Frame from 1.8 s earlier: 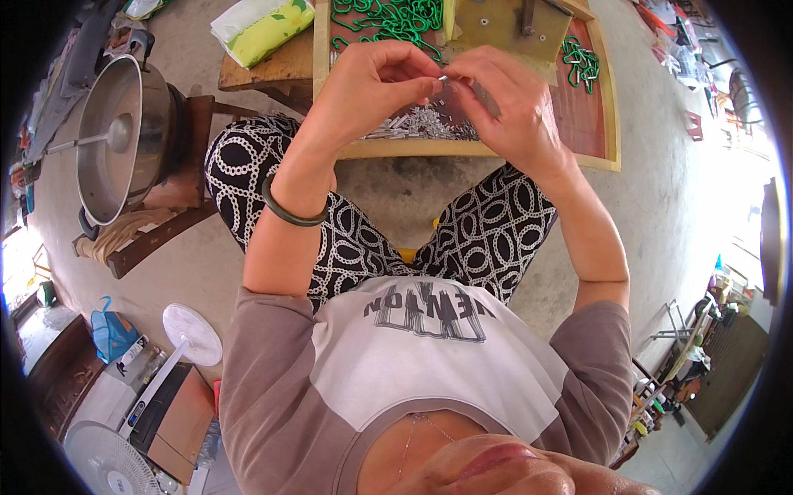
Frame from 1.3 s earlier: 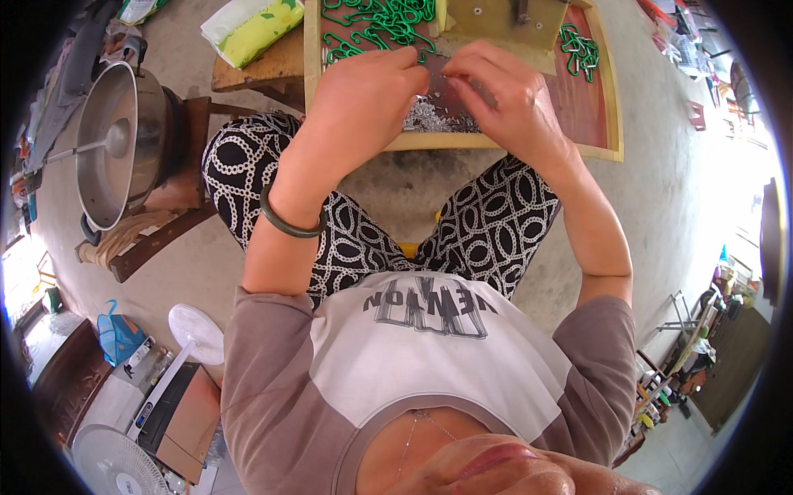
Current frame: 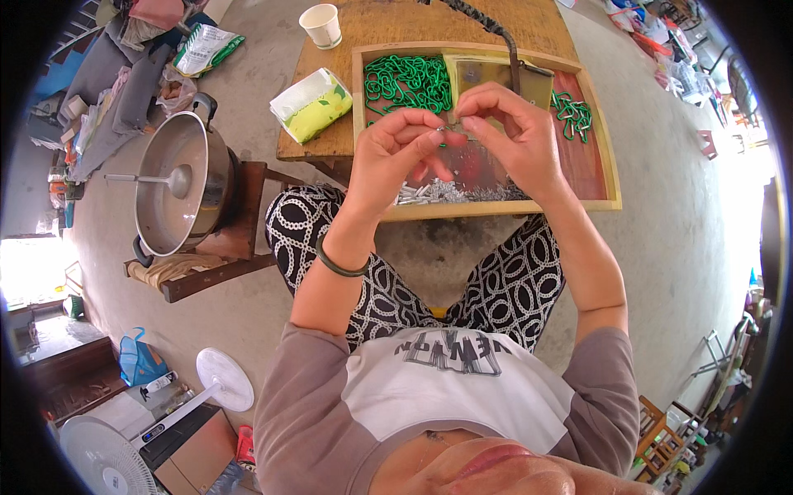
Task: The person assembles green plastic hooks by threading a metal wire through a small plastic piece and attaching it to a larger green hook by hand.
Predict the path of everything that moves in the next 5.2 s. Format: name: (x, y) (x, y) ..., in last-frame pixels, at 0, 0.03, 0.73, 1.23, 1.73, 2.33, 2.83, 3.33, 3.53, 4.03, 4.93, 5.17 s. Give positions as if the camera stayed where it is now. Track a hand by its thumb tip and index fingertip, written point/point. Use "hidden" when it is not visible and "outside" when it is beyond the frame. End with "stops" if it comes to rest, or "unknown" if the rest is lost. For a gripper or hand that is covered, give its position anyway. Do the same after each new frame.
small silver metal tube: (441, 129) (441, 129) (443, 133) (437, 132) hidden hidden hidden hidden hidden (439, 144) stops
left hand: (434, 130)/(438, 121) (434, 130)/(438, 122) (437, 134)/(436, 133) (432, 132)/(430, 130) (414, 122)/(414, 120) (414, 121)/(417, 119) (418, 124)/(419, 122) (419, 124)/(419, 123) (426, 127)/(427, 124) (446, 147)/(443, 139) (429, 154)/(431, 142) (429, 146)/(438, 138)
right hand: (467, 120)/(463, 110) (465, 122)/(461, 111) (457, 131)/(454, 122) (462, 135)/(453, 120) (476, 170)/(474, 166) (474, 178)/(473, 172) (471, 176)/(470, 169) (470, 178)/(469, 173) (469, 167)/(470, 162) (461, 143)/(460, 146) (443, 155)/(437, 155) (444, 146)/(444, 147)

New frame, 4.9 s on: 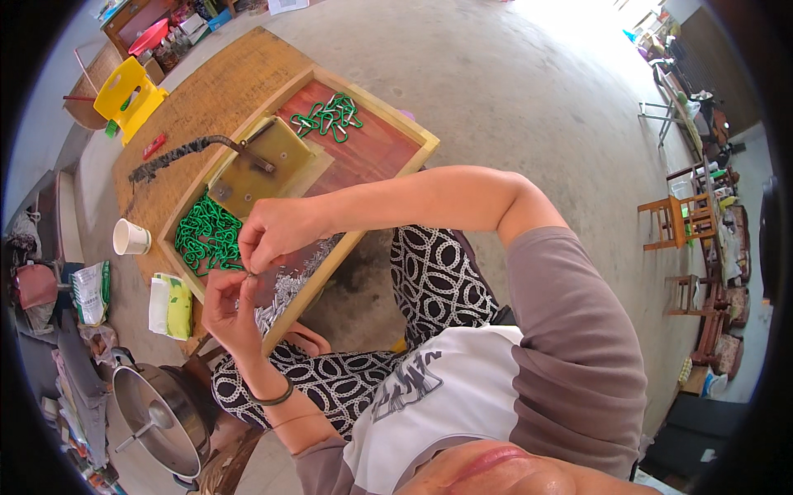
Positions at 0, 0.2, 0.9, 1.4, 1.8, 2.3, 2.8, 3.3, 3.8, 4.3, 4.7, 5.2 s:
small silver metal tube: (249, 273) (246, 274) (238, 274) (231, 274) (234, 271) (222, 163) (226, 183) (217, 188) (217, 188) (217, 188) (217, 188) hidden
green carabiner hook: (238, 263) (238, 263) (238, 263) (238, 263) (238, 263) (238, 263) (238, 263) (238, 263) (248, 254) (231, 269) (220, 277) (202, 197)
left hand: (253, 276)/(244, 269) (247, 271)/(243, 262) (254, 273)/(249, 270) (248, 269)/(241, 267) (253, 263)/(245, 258) (211, 261)/(205, 252) (201, 270)/(202, 262) (195, 270)/(201, 262) (196, 269)/(204, 260) (199, 268)/(203, 262) (232, 248)/(235, 248) (218, 185)/(214, 193)
right hand: (257, 270)/(257, 271) (254, 261)/(257, 259) (256, 260)/(255, 256) (244, 262)/(227, 264) (241, 257)/(229, 256) (227, 163)/(228, 163) (220, 169)/(224, 167) (241, 221)/(240, 215) (262, 227)/(268, 217) (236, 236)/(239, 225) (237, 243)/(229, 231) (228, 179)/(198, 160)

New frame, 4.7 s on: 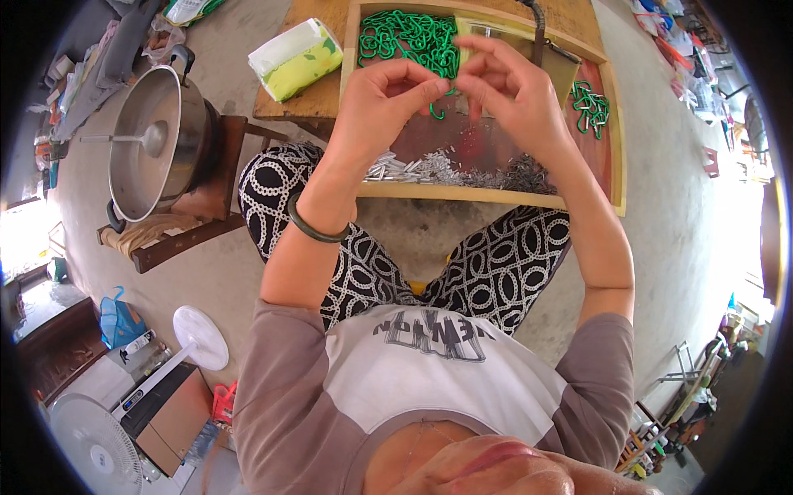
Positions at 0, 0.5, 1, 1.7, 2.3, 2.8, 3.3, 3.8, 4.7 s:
green carabiner hook: (440, 101) (499, 35) (492, 34) (493, 34) hidden hidden hidden hidden hidden
left hand: (445, 87)/(442, 89) (483, 32)/(463, 31) (482, 40)/(463, 40) (486, 49)/(454, 70) (470, 41)/outside (471, 45)/outside (467, 42)/outside (468, 43)/outside (473, 43)/(440, 5)
right hand: (454, 90)/(453, 72) (505, 43)/(512, 3) (496, 50)/(500, 8) (509, 47)/(514, 5) (500, 34)/outside (498, 38)/outside (498, 39)/outside (504, 48)/outside (469, 153)/(461, 144)

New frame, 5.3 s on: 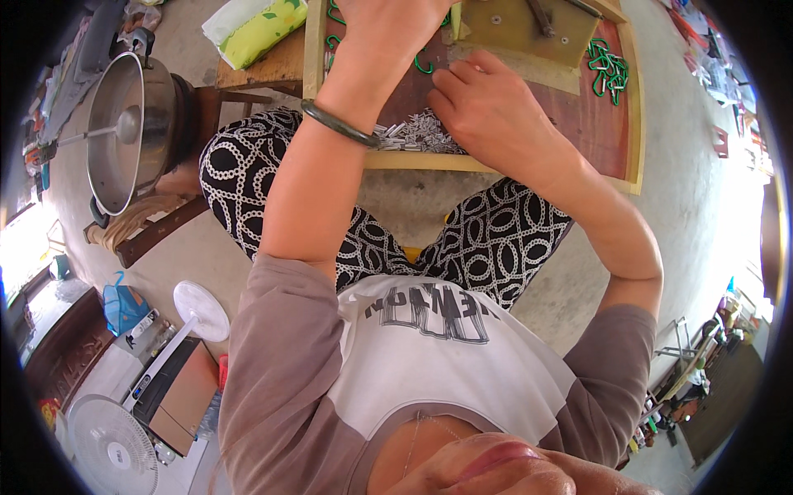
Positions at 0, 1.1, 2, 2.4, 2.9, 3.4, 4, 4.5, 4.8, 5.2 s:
black-wrapped press lever: (540, 16) hidden outside outside (547, 9) stops
left hand: outside outside outside outside outside (355, 6)/(355, 4) (366, 11)/(368, 16) (413, 44)/(411, 41) (450, 84)/(454, 69) (447, 71)/(455, 52)
right hand: (453, 112)/(452, 105) outside outside outside (543, 8)/(537, 7) (458, 93)/(458, 82) (419, 124)/(413, 113) (474, 76)/(457, 59) (486, 71)/(478, 63) (522, 122)/(520, 116)

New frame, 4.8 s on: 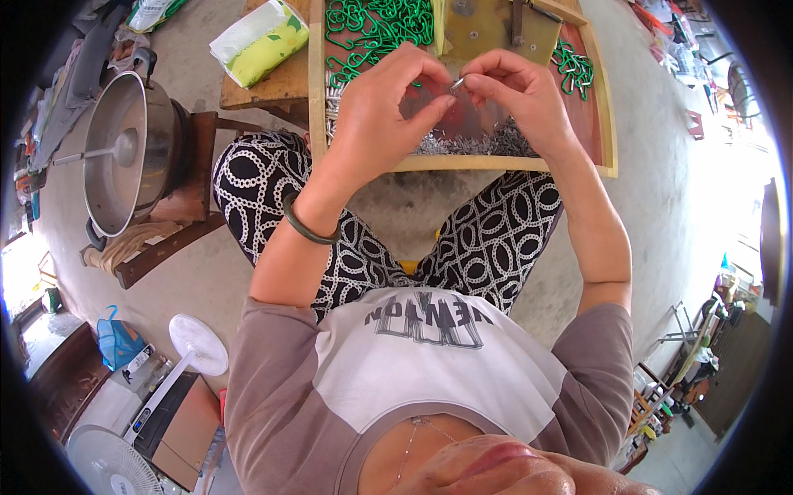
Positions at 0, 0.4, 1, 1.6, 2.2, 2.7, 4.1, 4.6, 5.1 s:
small silver metal tube: (457, 83) (455, 83) (452, 84) (451, 84) hidden hidden (453, 101) (457, 102) (464, 99)
left hand: (439, 94)/(442, 80) (435, 84)/(440, 66) (443, 91)/(444, 80) (445, 89)/(442, 86) (433, 89)/(432, 85) (430, 104)/(433, 96) (430, 101)/(436, 92) (432, 102)/(438, 93) (444, 103)/(449, 90)
right hand: (468, 81)/(460, 75) (502, 125)/(500, 121) (481, 87)/(475, 81) (461, 86)/(453, 74) (506, 126)/(505, 121) (474, 125)/(480, 117) (449, 102)/(445, 106) (453, 102)/(448, 103) (467, 102)/(463, 101)

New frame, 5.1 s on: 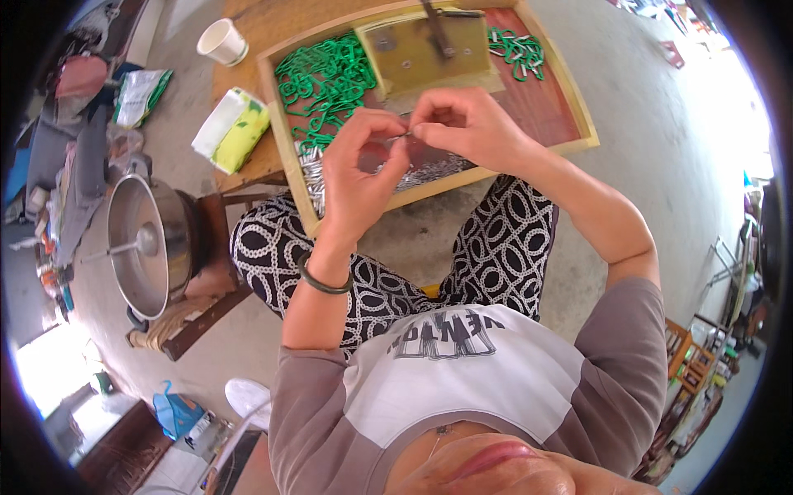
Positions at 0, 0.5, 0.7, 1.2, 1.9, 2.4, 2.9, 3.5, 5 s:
small silver metal tube: (406, 134) (410, 138) (402, 133) (397, 128) (373, 34) (377, 39) (374, 40) (374, 40) hidden
green carabiner hook: hidden hidden hidden hidden (360, 125) (360, 125) (359, 119) (346, 110) hidden
left hand: (396, 141)/(395, 128) (397, 146)/(401, 136) (397, 139)/(395, 127) (398, 135)/(392, 130) (344, 101)/(334, 90) (307, 103)/(309, 96) (297, 103)/(304, 97) (288, 108)/(291, 101) (382, 42)/(357, 57)
right hand: (415, 132)/(413, 132) (416, 134)/(415, 139) (413, 129)/(416, 133) (416, 118)/(402, 105) (393, 17)/(383, 20) (383, 21)/(379, 25) (378, 121)/(394, 115) (362, 100)/(366, 94) (390, 41)/(372, 3)

